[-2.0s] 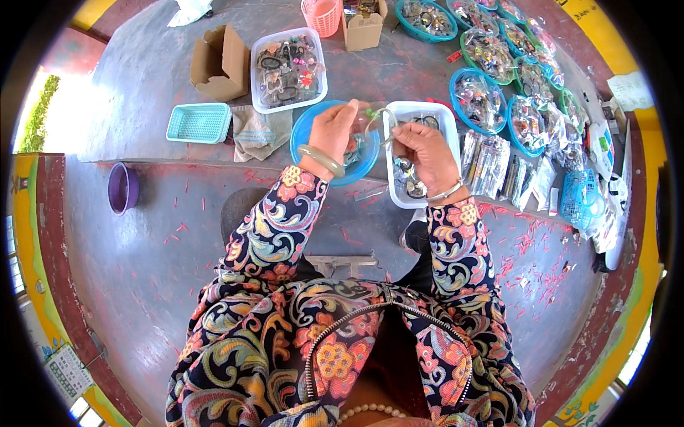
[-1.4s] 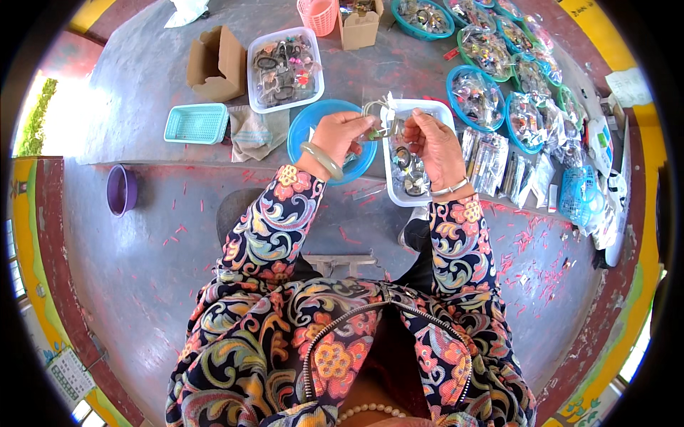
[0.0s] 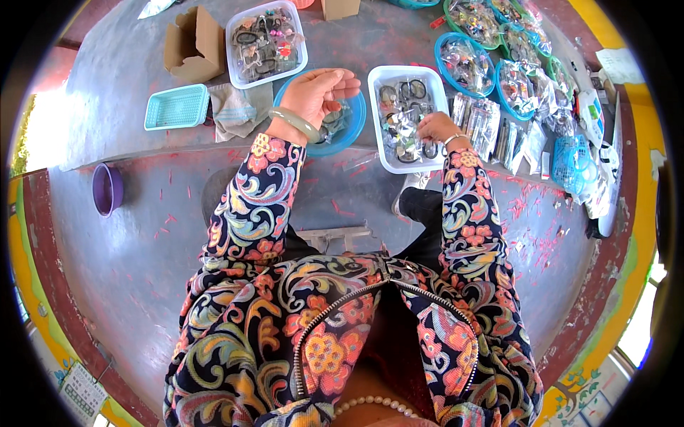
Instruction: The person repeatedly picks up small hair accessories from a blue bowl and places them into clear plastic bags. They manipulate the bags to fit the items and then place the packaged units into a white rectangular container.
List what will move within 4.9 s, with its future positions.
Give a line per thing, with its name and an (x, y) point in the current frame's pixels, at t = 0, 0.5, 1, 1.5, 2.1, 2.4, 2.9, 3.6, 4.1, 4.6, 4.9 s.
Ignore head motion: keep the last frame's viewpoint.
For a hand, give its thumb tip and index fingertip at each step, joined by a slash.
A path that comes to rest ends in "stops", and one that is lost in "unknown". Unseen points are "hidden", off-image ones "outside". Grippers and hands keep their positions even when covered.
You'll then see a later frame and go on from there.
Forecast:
bagged olive-green hair tie: (409, 136) (407, 147) (400, 146) (400, 146) hidden hidden hidden hidden hidden hidden hidden
bagged orange-red hair tie: hidden hidden hidden hidden hidden hidden (313, 89) (341, 66) (371, 57) (361, 59) (328, 75)
bagged black hair tie with purple charm: hidden hidden (327, 113) hidden hidden hidden (309, 105) (310, 83) (311, 88) (326, 114) (326, 114)
left hand: (336, 72)/(350, 77) (344, 70)/(357, 75) (290, 48)/(308, 47) (280, 53)/(299, 51) (285, 55)/(303, 54) (286, 56)/(302, 55) (281, 54)/(297, 53) (325, 83)/(329, 80) (314, 91)/(317, 89) (310, 72)/(311, 75) (304, 60)/(320, 68)
right hand: (419, 135)/(421, 134) (409, 141)/(409, 144) (384, 127)/(385, 128) (327, 127)/(319, 110) (328, 126)/(320, 120) (323, 131)/(323, 128) (325, 95)/(327, 98) (349, 66)/(355, 75) (383, 58)/(384, 65) (375, 62)/(372, 64) (352, 80)/(344, 69)

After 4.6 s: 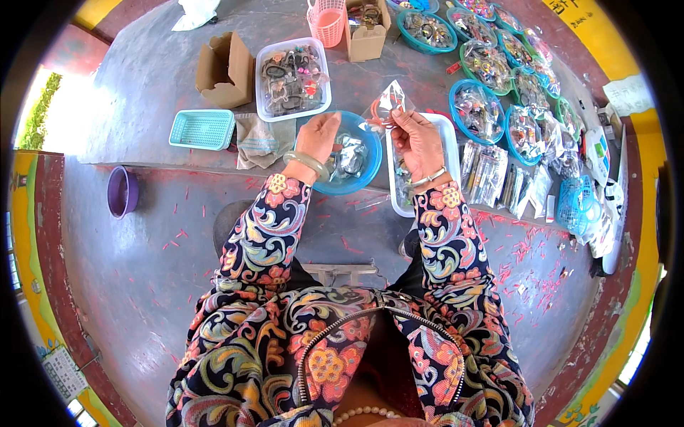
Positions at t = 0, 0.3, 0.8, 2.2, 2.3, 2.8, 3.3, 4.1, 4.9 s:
bagged orange-red hair tie: (386, 110) (355, 123) (362, 138) (365, 147) (365, 147) (360, 141) (357, 130) (366, 137) (440, 190)
left hand: (338, 117)/(338, 120) (335, 107)/(349, 115) (353, 125)/(358, 121) (358, 129)/(363, 132) (359, 129)/(363, 132) (352, 123)/(354, 127) (340, 115)/(349, 118) (351, 111)/(358, 117) (366, 119)/(374, 128)
right hand: (398, 113)/(395, 115) (377, 130)/(370, 120) (377, 118)/(374, 118) (371, 122)/(367, 121) (371, 121)/(368, 120) (371, 122)/(368, 126) (375, 121)/(370, 124) (384, 138)/(380, 139) (447, 185)/(447, 188)

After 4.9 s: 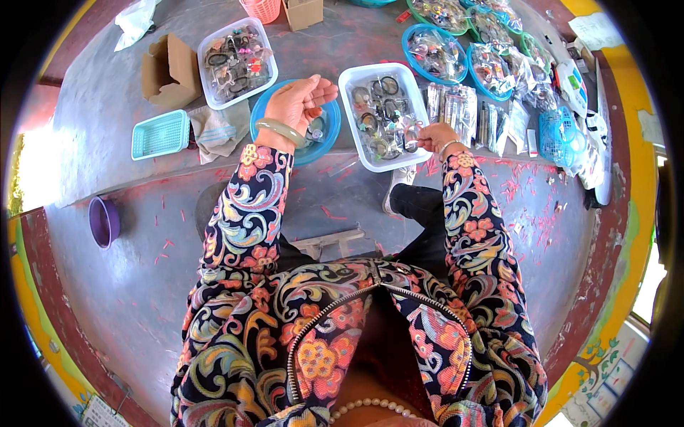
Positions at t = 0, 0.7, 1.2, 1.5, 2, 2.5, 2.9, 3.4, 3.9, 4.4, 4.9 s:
bagged black hair tie with purple charm: (317, 126) (317, 126) (317, 126) (317, 126) (316, 117) (333, 76) (348, 76) (348, 66) (362, 75) (370, 73) (378, 71)
left hand: (314, 77)/(325, 84) (280, 74)/(291, 81) (298, 124)/(295, 121) (308, 127)/(299, 123) (307, 115)/(305, 115) (306, 76)/(312, 77) (319, 79)/(329, 81) (344, 89)/(345, 89) (357, 107)/(355, 101) (356, 105)/(356, 108) (353, 94)/(362, 100)
right hand: (419, 131)/(419, 134) (369, 132)/(368, 132) (340, 181)/(344, 179) (340, 183)/(344, 177) (340, 183)/(343, 176) (362, 93)/(358, 97) (355, 99)/(352, 104) (360, 93)/(357, 98) (364, 90)/(360, 95) (381, 76)/(372, 82) (387, 75)/(376, 77)

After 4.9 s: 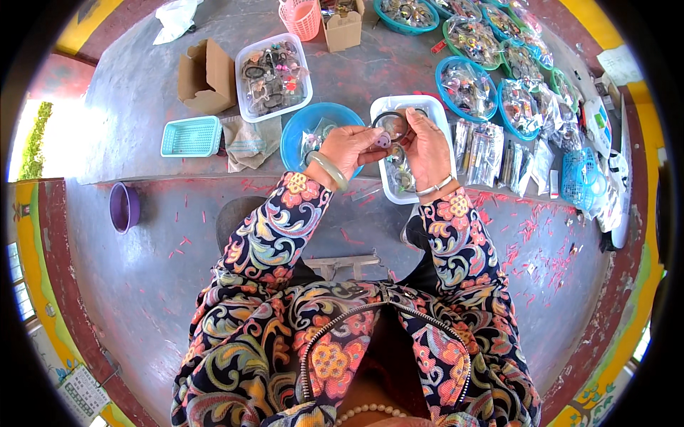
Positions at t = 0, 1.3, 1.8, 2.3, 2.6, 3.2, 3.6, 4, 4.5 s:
bagged black hair tie with purple charm: (390, 128) (426, 113) (427, 132) (424, 131) (405, 126) (405, 126) (405, 126) hidden hidden
bagged black hair tie with metallic beads: hidden hidden hidden hidden hidden hidden (337, 135) (344, 112) (363, 104)
left hand: (376, 128)/(384, 135) (362, 117)/(371, 122) (357, 120)/(369, 125) (357, 120)/(368, 125) (351, 113)/(364, 118) (269, 81)/(291, 77) (276, 88)/(294, 84) (291, 88)/(306, 87) (344, 114)/(348, 116)
right hand: (412, 111)/(401, 112) (435, 109)/(433, 112) (435, 129)/(439, 132) (436, 125)/(438, 126) (425, 140)/(426, 140) (346, 150)/(342, 146) (344, 149)/(343, 148) (360, 115)/(359, 116) (376, 112)/(374, 109)

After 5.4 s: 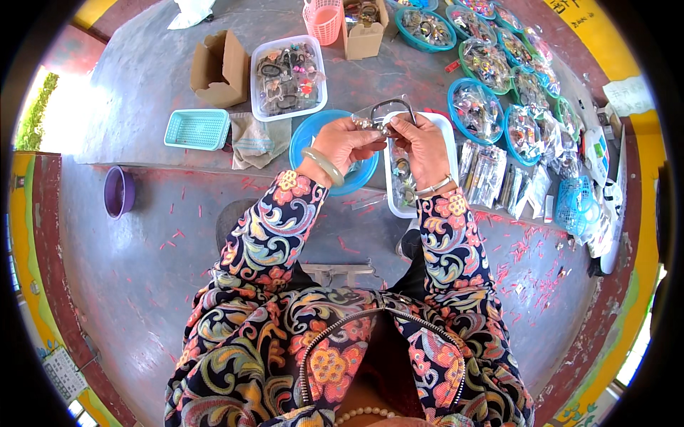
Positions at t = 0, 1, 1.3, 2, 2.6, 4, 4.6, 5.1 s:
bagged black hair tie with metallic beads: (390, 117) (379, 122) (374, 129) (373, 152) (378, 150) (380, 134) stops
left hand: (374, 131)/(376, 129) (358, 116)/(363, 117) (357, 115)/(363, 116) (373, 127)/(374, 131) (370, 123)/(376, 130) (373, 128)/(375, 127) (375, 128)/(375, 129) (375, 123)/(377, 125)
right hand: (397, 119)/(396, 120) (391, 124)/(391, 126) (384, 124)/(384, 125) (390, 123)/(387, 123) (395, 120)/(395, 122) stops

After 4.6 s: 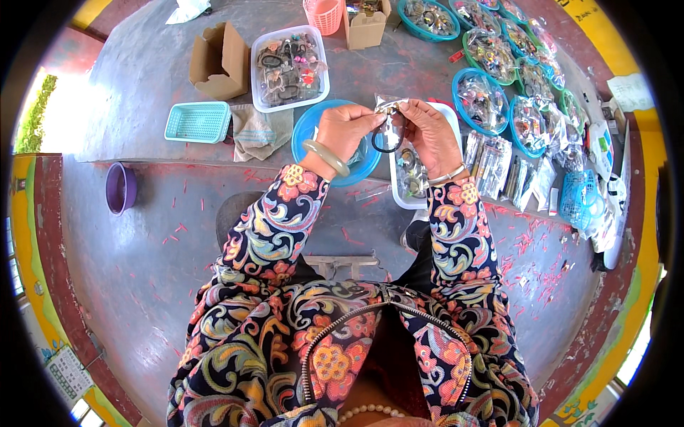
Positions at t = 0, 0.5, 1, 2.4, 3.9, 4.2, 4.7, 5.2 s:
left hand: (381, 117)/(381, 119) (381, 113)/(383, 114) (375, 111)/(378, 115) stops
right hand: (405, 105)/(403, 107) (404, 106)/(402, 106) (398, 110)/(395, 111) (404, 110)/(399, 110) (399, 112)/(394, 110) (400, 113)/(395, 109) (399, 112)/(395, 109) (396, 118)/(394, 115)

